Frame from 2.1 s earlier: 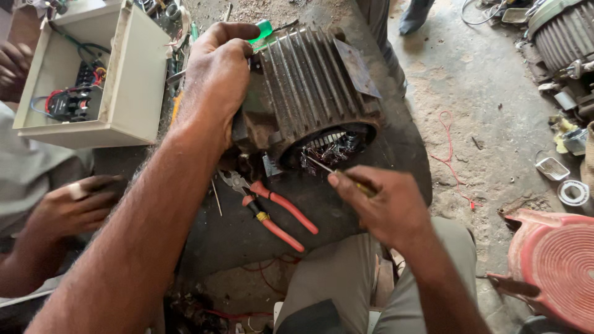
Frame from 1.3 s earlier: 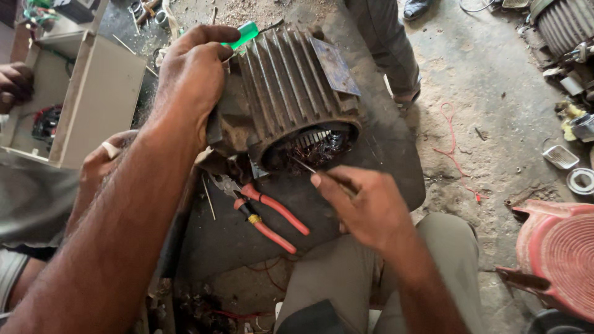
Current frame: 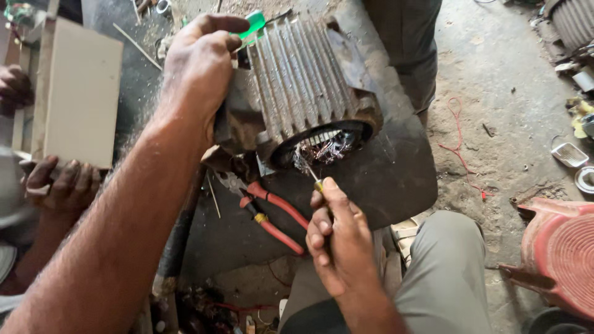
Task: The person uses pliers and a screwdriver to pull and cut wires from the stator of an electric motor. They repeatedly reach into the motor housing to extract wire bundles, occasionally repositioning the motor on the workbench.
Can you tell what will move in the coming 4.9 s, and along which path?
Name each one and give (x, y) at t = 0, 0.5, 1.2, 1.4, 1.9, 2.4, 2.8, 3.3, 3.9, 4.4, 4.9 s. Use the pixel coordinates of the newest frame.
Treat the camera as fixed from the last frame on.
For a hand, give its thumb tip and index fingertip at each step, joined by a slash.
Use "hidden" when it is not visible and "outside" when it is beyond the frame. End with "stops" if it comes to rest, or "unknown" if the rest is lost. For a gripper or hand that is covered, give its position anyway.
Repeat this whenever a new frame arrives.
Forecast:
ribbed gray electric motor housing: (302, 93) (296, 89) (327, 78) (331, 60) (318, 81) (307, 86) (305, 89) (303, 89) (304, 87) (306, 89) (310, 88)
small yellow-handled screwdriver: (318, 184) (320, 177) (336, 171) (348, 163) (345, 184) (332, 172) (332, 174) (322, 177) (310, 171) stops
left hand: (231, 39)/(247, 21) (228, 39)/(241, 20) (243, 25)/(246, 7) (250, 6)/outside (240, 30)/(246, 11) (238, 43)/(252, 24) (240, 39)/(254, 21) (238, 40)/(252, 23) (235, 40)/(248, 23) (237, 35)/(250, 19) (234, 34)/(249, 8)
right hand: (335, 181)/(318, 200) (331, 174)/(324, 200) (347, 170)/(341, 195) (361, 164)/(348, 188) (346, 198)/(346, 191) (332, 178)/(326, 173) (334, 179)/(332, 169) (339, 178)/(323, 184) (309, 178)/(300, 193) (315, 175)/(301, 193) (308, 177)/(307, 201)

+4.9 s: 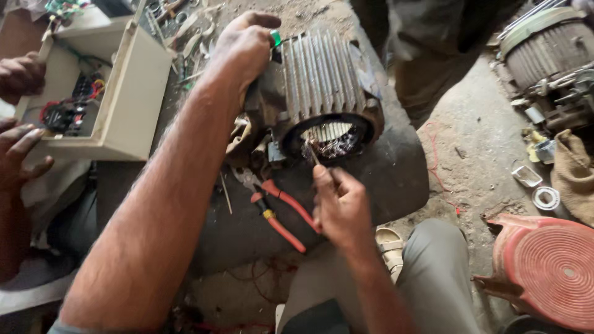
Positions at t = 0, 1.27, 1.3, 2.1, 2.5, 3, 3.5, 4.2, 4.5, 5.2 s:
ribbed gray electric motor housing: (320, 95) (326, 98) (327, 97) (333, 83) (334, 86) (338, 86) (335, 86) (342, 88) (338, 94) (337, 92)
small yellow-handled screwdriver: (318, 165) (316, 160) (321, 163) (233, 199) hidden hidden hidden hidden hidden hidden
red-handled pliers: (267, 200) (267, 200) (267, 200) (259, 199) (256, 199) (349, 255) (345, 183) (329, 196) (324, 196) (333, 182)
left hand: (260, 43)/(274, 24) (275, 40)/(286, 30) (274, 42)/(285, 31) (274, 28)/(280, 17) (277, 27)/(284, 17) (278, 29)/(285, 17) (275, 29)/(282, 18) (276, 32)/(280, 22) (281, 32)/(285, 18) (279, 33)/(284, 17)
right hand: (319, 167)/(316, 191) (325, 159)/(312, 175) (327, 161)/(312, 175) (226, 208)/(231, 188) (255, 231)/(262, 206) (346, 267)/(340, 263) (347, 220)/(354, 177) (332, 230)/(332, 219) (324, 230)/(324, 218) (332, 218)/(323, 200)

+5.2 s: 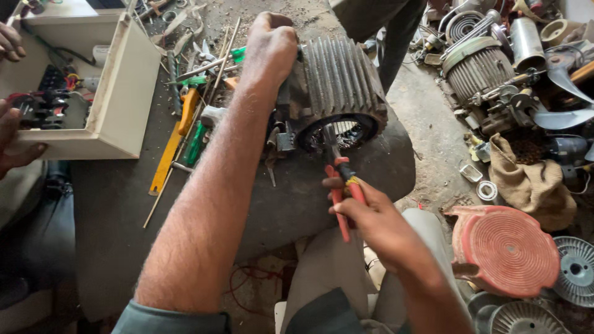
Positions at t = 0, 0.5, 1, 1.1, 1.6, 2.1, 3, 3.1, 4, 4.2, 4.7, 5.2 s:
ribbed gray electric motor housing: (334, 93) (333, 94) (329, 95) (330, 91) (323, 98) (320, 91) (328, 90) (326, 93) (324, 91) (327, 93) (316, 97) (320, 93)
red-handled pliers: (340, 172) (344, 163) (339, 162) (342, 155) (336, 165) (331, 166) (335, 152) (334, 154) (337, 149) (346, 152) (334, 150) (338, 149)
left hand: (285, 35)/(287, 22) (288, 33)/(292, 22) (278, 40)/(286, 27) (276, 39)/(284, 27) (279, 38)/(284, 28) (286, 36)/(282, 20) (294, 38)/(288, 17) (293, 38)/(288, 18) (280, 44)/(274, 34) (289, 38)/(280, 26) (276, 46)/(260, 34) (278, 46)/(260, 31)
right hand: (340, 204)/(328, 190) (349, 198)/(355, 177) (344, 194)/(356, 178) (348, 188)/(357, 168) (342, 186)/(334, 186) (328, 197)/(318, 180) (327, 182)/(323, 169) (328, 184)/(319, 166) (348, 180)/(350, 175) (345, 175)/(341, 178) (343, 175)/(341, 175) (340, 167)/(333, 166)

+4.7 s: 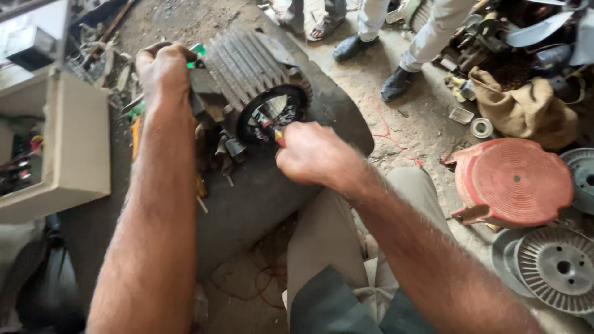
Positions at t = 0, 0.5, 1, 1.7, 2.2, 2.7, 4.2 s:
red-handled pliers: (274, 132) (281, 129) (277, 133) (283, 142) (276, 139) (277, 136) (280, 135)
right hand: (289, 153)/(291, 154) (287, 147)/(283, 148) (288, 160)/(285, 159) (283, 154)/(277, 152) (285, 164)/(289, 147) (283, 151)/(274, 150) (272, 147)/(266, 152)

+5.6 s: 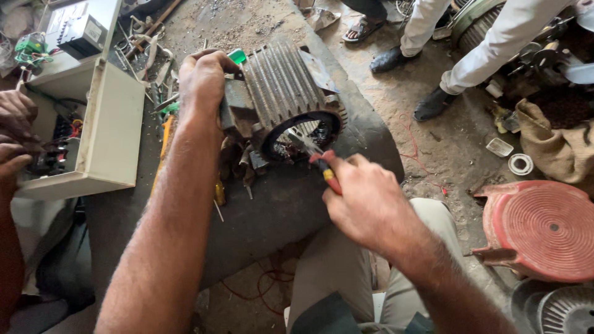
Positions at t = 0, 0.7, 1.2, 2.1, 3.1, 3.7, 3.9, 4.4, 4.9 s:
red-handled pliers: (321, 161) (318, 154) (338, 154) (328, 142) (321, 150) (320, 167) (319, 160) (314, 140) (346, 170)
left hand: (230, 63)/(220, 54) (233, 62)/(226, 53) (233, 60)/(230, 54) (237, 61)/(236, 58) (232, 59)/(224, 51) (235, 62)/(224, 52) (234, 60)/(223, 50) (236, 60)/(225, 48) (237, 60)/(236, 61)
right hand: (330, 190)/(334, 169) (320, 165)/(309, 163) (341, 176)/(324, 164) (325, 160)/(314, 155) (327, 178)/(321, 165) (334, 194)/(341, 186) (330, 185)/(329, 188) (320, 156)/(309, 151) (352, 202)/(340, 188)

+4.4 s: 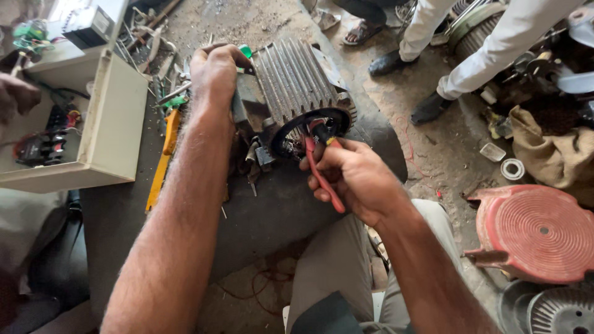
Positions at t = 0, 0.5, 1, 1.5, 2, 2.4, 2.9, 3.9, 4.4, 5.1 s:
ribbed gray electric motor housing: (293, 98) (292, 99) (283, 108) (286, 103) (290, 107) (295, 101) stops
red-handled pliers: (317, 142) (348, 173) (339, 192) (322, 202) (305, 235) (348, 199) (351, 176) (348, 172) (344, 167) (349, 174)
left hand: (241, 60)/(230, 48) (242, 60)/(241, 61) (241, 67)/(242, 61) (246, 67)/(247, 56) (250, 71)/(249, 57) (250, 65)/(250, 54) (251, 56)/(248, 51) (245, 59)/(244, 57) (244, 59)/(241, 54) (243, 60)/(238, 58)
right hand: (323, 158)/(312, 153) (353, 205)/(341, 190) (352, 223)/(344, 197) (333, 237)/(325, 206) (315, 264)/(305, 229) (365, 240)/(353, 203) (382, 203)/(365, 182) (368, 207)/(352, 171) (360, 189)/(346, 183) (362, 213)/(352, 179)

